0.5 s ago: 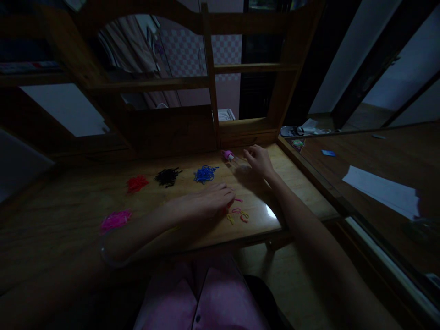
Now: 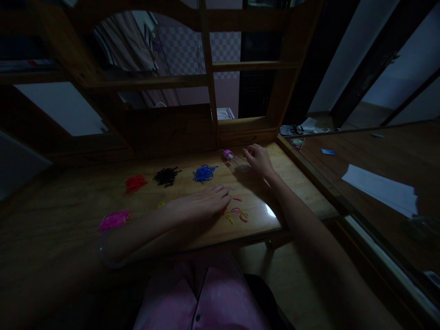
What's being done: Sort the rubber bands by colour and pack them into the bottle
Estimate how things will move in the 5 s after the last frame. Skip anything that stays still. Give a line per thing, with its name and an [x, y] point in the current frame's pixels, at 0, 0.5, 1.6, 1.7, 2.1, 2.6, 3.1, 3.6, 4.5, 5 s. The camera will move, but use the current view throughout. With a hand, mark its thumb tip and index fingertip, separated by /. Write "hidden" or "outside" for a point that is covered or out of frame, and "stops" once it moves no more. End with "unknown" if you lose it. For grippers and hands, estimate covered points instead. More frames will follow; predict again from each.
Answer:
small bunch of red rubber bands: hidden [227, 210] [224, 211] [221, 208] [208, 194] [131, 181] hidden hidden hidden hidden
black rubber band: hidden hidden hidden hidden [219, 201] [219, 201] [219, 201] [219, 201] [202, 189] [159, 184]
right hand: [244, 150]/[245, 157] [244, 150]/[245, 157] [244, 150]/[245, 157] [244, 151]/[244, 158] [244, 151]/[244, 158] [244, 151]/[245, 158] [240, 150]/[241, 152] [237, 190]/[236, 192] [206, 190]/[199, 190] [164, 185]/[157, 188]

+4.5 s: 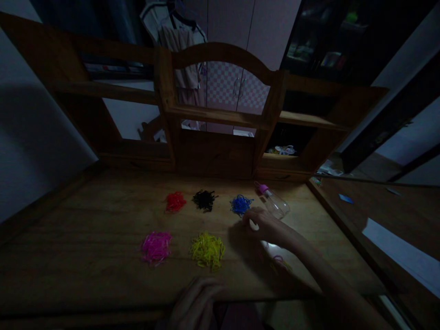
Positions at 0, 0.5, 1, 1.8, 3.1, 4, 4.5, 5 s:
black rubber band: [244, 225] [202, 209] hidden hidden hidden hidden hidden hidden
small bunch of pink rubber bands: hidden hidden hidden [258, 250] [252, 258] [199, 251] hidden hidden
right hand: [251, 229]/[245, 227] [210, 213]/[203, 215] [283, 232]/[274, 226] [286, 258]/[281, 255] [277, 231]/[276, 232] [294, 241]/[286, 233] [286, 247]/[280, 244] [312, 272]/[307, 270]

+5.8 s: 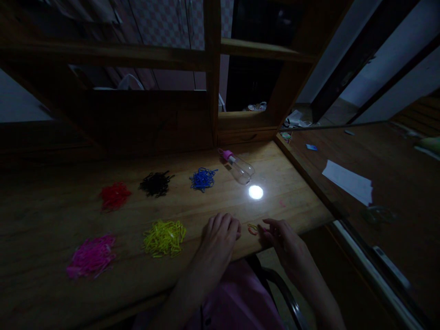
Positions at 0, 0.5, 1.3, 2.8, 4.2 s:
red rubber band: hidden hidden [219, 225] [156, 179] hidden
left hand: [235, 233]/[240, 236] [209, 223]/[215, 220] [175, 249]/[188, 238] [187, 272]/[191, 274] [201, 247]/[208, 244]
right hand: [269, 233]/[264, 224] [257, 229]/[257, 233] [224, 233]/[216, 227] [154, 178]/[157, 168] [122, 173]/[114, 174]

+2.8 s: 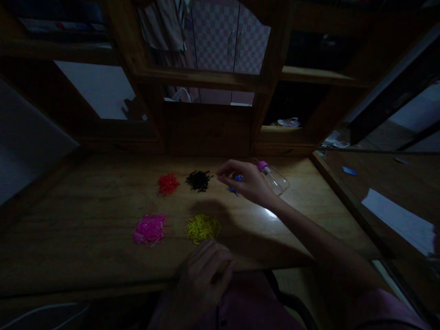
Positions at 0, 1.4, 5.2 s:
left hand: [229, 263]/[233, 265] [238, 245]/[245, 244] unknown
right hand: [218, 175]/[217, 167] [184, 167]/[180, 166] unknown

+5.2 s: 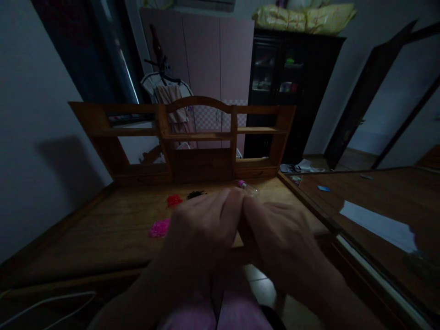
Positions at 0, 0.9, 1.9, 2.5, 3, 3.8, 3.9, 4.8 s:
clear plastic bottle: [250, 190] [250, 189] [249, 188] [230, 201] [228, 203] [225, 206] [228, 207] [234, 195]
pink bottle cap: [241, 184] [241, 183] [243, 184] [221, 200] [217, 206] [217, 205] [217, 206] [220, 190]
right hand: [236, 225]/[232, 225] [242, 184]/[245, 192] [249, 188]/[247, 183] [230, 198]/[226, 192] unknown

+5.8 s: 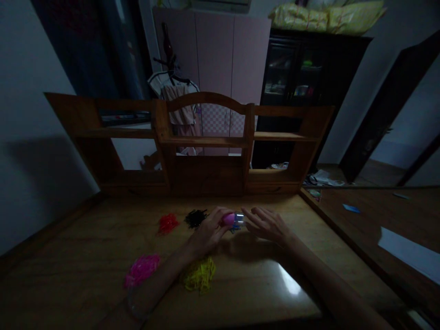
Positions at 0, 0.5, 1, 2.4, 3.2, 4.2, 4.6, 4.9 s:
clear plastic bottle: [248, 221] [251, 209] [265, 198] [263, 203] [253, 212] stops
pink bottle cap: [228, 219] [236, 207] [252, 197] [264, 219] stops
bunch of blue rubber bands: [235, 226] [235, 226] [235, 226] [237, 221] [228, 216] [234, 210] stops
left hand: [232, 225]/[235, 214] [239, 195]/[235, 213] [257, 189]/[251, 199] [237, 229]/[248, 218] [235, 219]/[234, 216] [232, 209]/[231, 205] [233, 209]/[232, 206] [233, 211]/[236, 209]
right hand: [250, 223]/[242, 210] [255, 214]/[250, 200] [270, 203]/[268, 191] [265, 207]/[263, 196] [257, 218]/[251, 202] [253, 218]/[250, 205] stops

